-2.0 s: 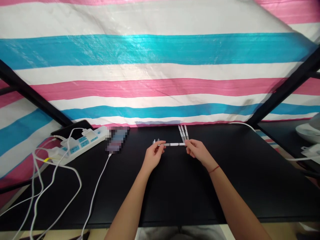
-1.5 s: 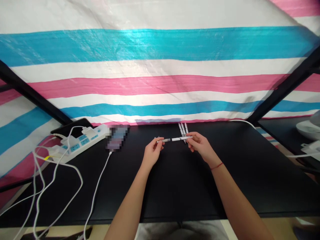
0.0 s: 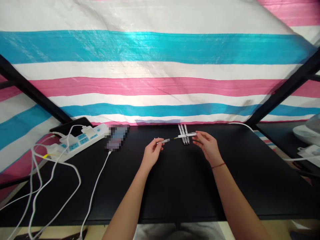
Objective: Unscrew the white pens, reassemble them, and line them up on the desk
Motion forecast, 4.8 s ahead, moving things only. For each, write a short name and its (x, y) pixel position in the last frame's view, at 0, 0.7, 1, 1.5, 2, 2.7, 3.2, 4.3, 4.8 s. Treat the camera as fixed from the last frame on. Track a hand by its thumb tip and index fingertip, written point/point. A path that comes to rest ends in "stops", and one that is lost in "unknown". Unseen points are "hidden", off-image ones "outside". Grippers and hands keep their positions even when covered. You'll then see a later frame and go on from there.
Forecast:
white pen with gray grip: (179, 137) (175, 140) (175, 139) (174, 140) (175, 139) (177, 141) (184, 149) (180, 151) (180, 151)
left hand: (161, 142)/(163, 140) (162, 142)/(163, 142) (162, 142)/(162, 141) (162, 142)/(162, 141) (162, 142)/(163, 142) (165, 145)/(166, 143) (180, 156)/(180, 155) (183, 158)/(180, 158) (183, 158)/(181, 159)
right hand: (197, 134)/(196, 133) (190, 136)/(189, 139) (190, 137)/(189, 136) (190, 137)/(189, 143) (190, 138)/(188, 135) (190, 139)/(188, 138) (187, 139)/(190, 132) (180, 147)/(180, 134) (180, 146)/(181, 135)

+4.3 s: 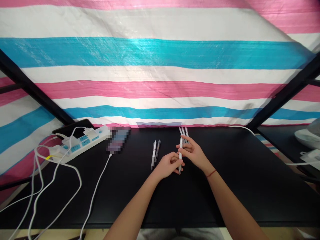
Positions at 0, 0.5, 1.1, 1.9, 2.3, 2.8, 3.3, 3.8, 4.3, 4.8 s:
white pen with gray grip: (181, 153) (182, 154) (181, 155) (183, 155) (183, 155) (181, 155) (177, 136) (190, 136) stops
dark gray pen: (157, 151) (157, 151) (157, 151) (157, 151) (157, 151) (157, 151) (157, 151) (157, 151) (159, 147) (176, 151)
left hand: (184, 161)/(181, 161) (184, 161)/(181, 162) (184, 160)/(181, 161) (185, 161)/(181, 162) (184, 161)/(182, 161) (183, 159)/(182, 159) (175, 150)/(172, 144) (176, 154)/(178, 151) (159, 151)/(156, 150) (173, 154)/(173, 152)
right hand: (181, 150)/(181, 137) (181, 149)/(182, 137) (181, 148)/(182, 136) (182, 148)/(182, 137) (182, 147)/(183, 137) (184, 145)/(186, 133) (181, 147)/(180, 146) (193, 142)/(192, 145) (194, 142)/(192, 143) (182, 145)/(182, 148)

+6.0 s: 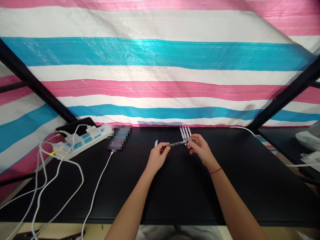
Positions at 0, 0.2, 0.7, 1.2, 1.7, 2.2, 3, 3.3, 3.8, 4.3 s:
dark gray pen: (177, 143) (176, 144) (176, 143) (176, 144) (173, 136) (176, 137) (178, 142) (177, 143) stops
left hand: (169, 147)/(170, 144) (169, 147)/(170, 144) (168, 147)/(168, 144) (167, 146)/(167, 143) (158, 140)/(160, 138) (159, 142)/(161, 139) (164, 144)/(166, 143) stops
right hand: (189, 141)/(191, 138) (189, 141)/(189, 143) (190, 140)/(189, 140) (190, 140)/(190, 145) (199, 137)/(199, 136) (199, 137)/(200, 136) (193, 140)/(193, 138) (191, 142)/(190, 139) (191, 141)/(190, 143) (189, 143)/(188, 143)

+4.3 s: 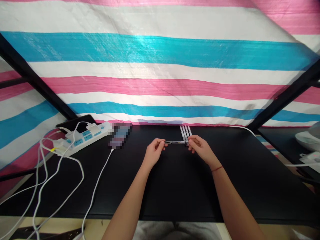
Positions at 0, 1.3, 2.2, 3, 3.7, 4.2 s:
dark gray pen: (177, 143) (185, 148) (184, 151) (185, 151) (184, 151) (172, 138)
left hand: (164, 142)/(165, 141) (184, 158)/(183, 152) (185, 158)/(184, 151) (185, 158)/(185, 152) (185, 158)/(185, 152) (176, 148)/(172, 140)
right hand: (189, 141)/(188, 141) (186, 143)/(189, 135) (184, 144)/(186, 135) (185, 144)/(187, 136) (185, 144)/(187, 137) (178, 150)/(177, 147)

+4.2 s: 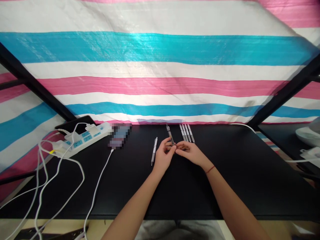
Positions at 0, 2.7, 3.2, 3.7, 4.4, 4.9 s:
dark gray pen: (171, 137) (194, 132) stops
white pen with gray grip: (154, 151) (154, 151) (154, 151) (162, 145) (176, 147) (175, 146)
left hand: (176, 147)/(172, 139) (183, 206)/(184, 210) (162, 165)/(163, 164) (157, 152)/(158, 152) (169, 150)/(171, 150) (165, 147)/(167, 144)

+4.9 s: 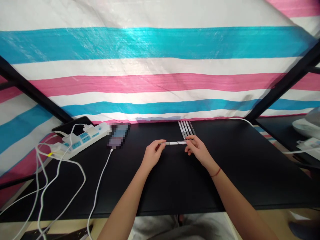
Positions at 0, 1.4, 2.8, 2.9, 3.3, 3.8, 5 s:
white pen with gray grip: (174, 143) (177, 143) (179, 142) (179, 141) (182, 134) (182, 135) (179, 141)
left hand: (164, 144)/(166, 141) (164, 143)/(165, 141) (163, 141)/(164, 142) (162, 140)/(163, 142) (157, 138)/(159, 140) (157, 138)/(159, 140) (166, 143)/(167, 143)
right hand: (187, 141)/(186, 140) (191, 138)/(191, 142) (189, 142)/(189, 141) (190, 141)/(191, 139) (200, 135)/(200, 134) (201, 135)/(200, 135) (194, 138)/(193, 136)

